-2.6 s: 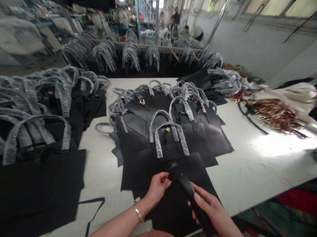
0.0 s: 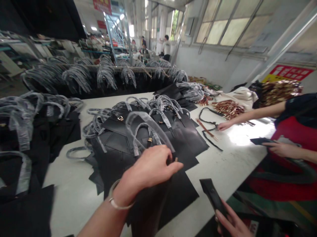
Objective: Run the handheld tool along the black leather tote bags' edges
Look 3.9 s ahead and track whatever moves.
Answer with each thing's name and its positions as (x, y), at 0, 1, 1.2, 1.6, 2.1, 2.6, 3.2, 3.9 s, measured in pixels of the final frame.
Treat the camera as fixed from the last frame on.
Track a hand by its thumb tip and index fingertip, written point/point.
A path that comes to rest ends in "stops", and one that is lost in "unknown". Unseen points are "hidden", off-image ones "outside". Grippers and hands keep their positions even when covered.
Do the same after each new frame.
black handheld nozzle tool with hose: hidden (198, 206) (194, 200) (188, 194) (200, 204) (198, 190) (214, 209) hidden
black leather tote panel with wrapped handle: (156, 184) (186, 197) (180, 198) stops
left hand: (178, 164)/(173, 166) (171, 206)/(170, 194) (170, 205)/(171, 195) (172, 205)/(173, 190) (173, 203)/(174, 195) (173, 203)/(174, 195) (172, 203)/(177, 194) (172, 203)/(177, 194)

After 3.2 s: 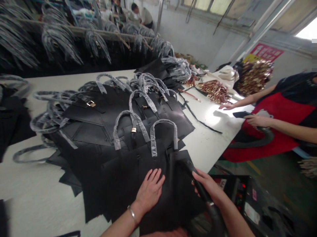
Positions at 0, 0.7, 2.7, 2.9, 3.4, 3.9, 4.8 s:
black handheld nozzle tool with hose: (199, 184) hidden (186, 170) (175, 171) (167, 165) (171, 164) (177, 160)
black leather tote panel with wrapped handle: (168, 184) (168, 184) outside outside stops
left hand: (161, 186)/(165, 177) (161, 186)/(166, 177) (27, 197)/(34, 190) (117, 178)/(123, 171) (141, 175)/(144, 164) stops

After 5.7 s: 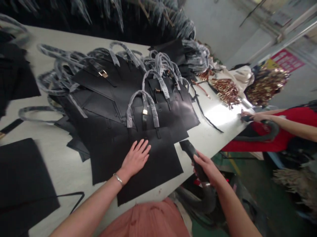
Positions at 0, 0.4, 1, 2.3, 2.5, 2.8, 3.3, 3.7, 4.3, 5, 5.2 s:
black handheld nozzle tool with hose: (195, 161) (198, 194) (197, 194) (165, 164) (150, 162) (139, 162) (135, 162) (131, 157) (205, 184) (201, 184) (207, 189)
black leather tote panel with wrapped handle: (146, 163) (146, 163) (146, 163) (153, 172) (155, 170) (157, 168) (156, 168) (156, 169) (155, 171) (150, 164) (150, 164)
left hand: (149, 154)/(152, 146) (149, 155)/(152, 147) (149, 155)/(151, 149) (154, 171)/(158, 163) (154, 174)/(156, 169) (154, 175)/(157, 171) (154, 174)/(158, 169) (154, 173)/(156, 170) (158, 164)/(160, 153) (153, 161)/(156, 150) (154, 161)/(156, 150)
right hand: (194, 155)/(192, 150) (195, 184)/(193, 178) (193, 184)/(192, 178) (159, 160)/(157, 152) (145, 160)/(144, 150) (131, 161)/(131, 150) (128, 161)/(129, 150) (128, 156)/(128, 145) (202, 179)/(201, 170) (202, 174)/(198, 171) (205, 180)/(202, 174)

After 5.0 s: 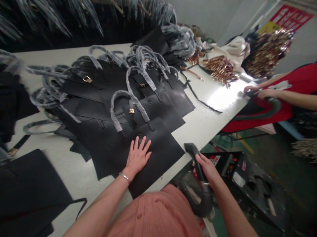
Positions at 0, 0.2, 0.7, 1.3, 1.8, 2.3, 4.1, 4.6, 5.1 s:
black handheld nozzle tool with hose: (198, 165) (204, 168) (205, 164) (209, 173) (207, 170) (199, 173) hidden (181, 147) (236, 145)
black leather tote panel with wrapped handle: (146, 155) (147, 155) (147, 155) (146, 155) (146, 154) (145, 154) (151, 159) (155, 157) (182, 149)
left hand: (150, 152)/(151, 142) (150, 152)/(151, 142) (157, 150)/(159, 145) (185, 158)/(182, 158) (185, 152)/(184, 152) (168, 148)/(172, 145) (153, 131)/(151, 129) (157, 129)/(155, 135) (162, 106)/(161, 121)
right hand: (196, 156)/(195, 154) (200, 161)/(199, 156) (204, 158)/(203, 154) (208, 167)/(209, 163) (207, 164)/(207, 161) (197, 166)/(194, 162) unknown

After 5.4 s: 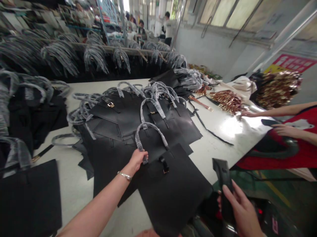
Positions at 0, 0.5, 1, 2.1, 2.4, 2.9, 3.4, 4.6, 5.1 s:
black handheld nozzle tool with hose: (225, 190) (185, 178) (186, 168) (180, 206) (172, 212) (179, 199) (181, 199) (173, 205) (172, 198)
left hand: (152, 150)/(148, 151) (162, 165)/(165, 158) (160, 165)/(164, 161) (162, 198)/(161, 188) (162, 202)/(162, 193) (161, 196)/(161, 184) (152, 192)/(150, 181) (157, 184)/(159, 191) (143, 163)/(141, 155)
right hand: (221, 186)/(227, 179) (179, 167)/(179, 163) (184, 162)/(187, 157) (179, 210)/(176, 194) (172, 214)/(169, 201) (177, 204)/(175, 190) (179, 200)/(178, 187) (174, 206)/(169, 192) (168, 198)/(168, 187)

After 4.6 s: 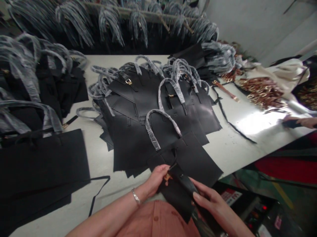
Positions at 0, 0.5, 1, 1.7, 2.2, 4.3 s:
black handheld nozzle tool with hose: (189, 188) (186, 181) (176, 176) (189, 168) (211, 165) hidden
left hand: (173, 166)/(173, 172) (160, 145)/(158, 137) (162, 148)/(166, 145) (165, 153)/(167, 146) (166, 153)/(166, 146) unknown
right hand: (192, 189)/(185, 176) (184, 181)/(181, 171) (173, 177)/(171, 166) (185, 161)/(183, 155) (210, 160)/(210, 155) unknown

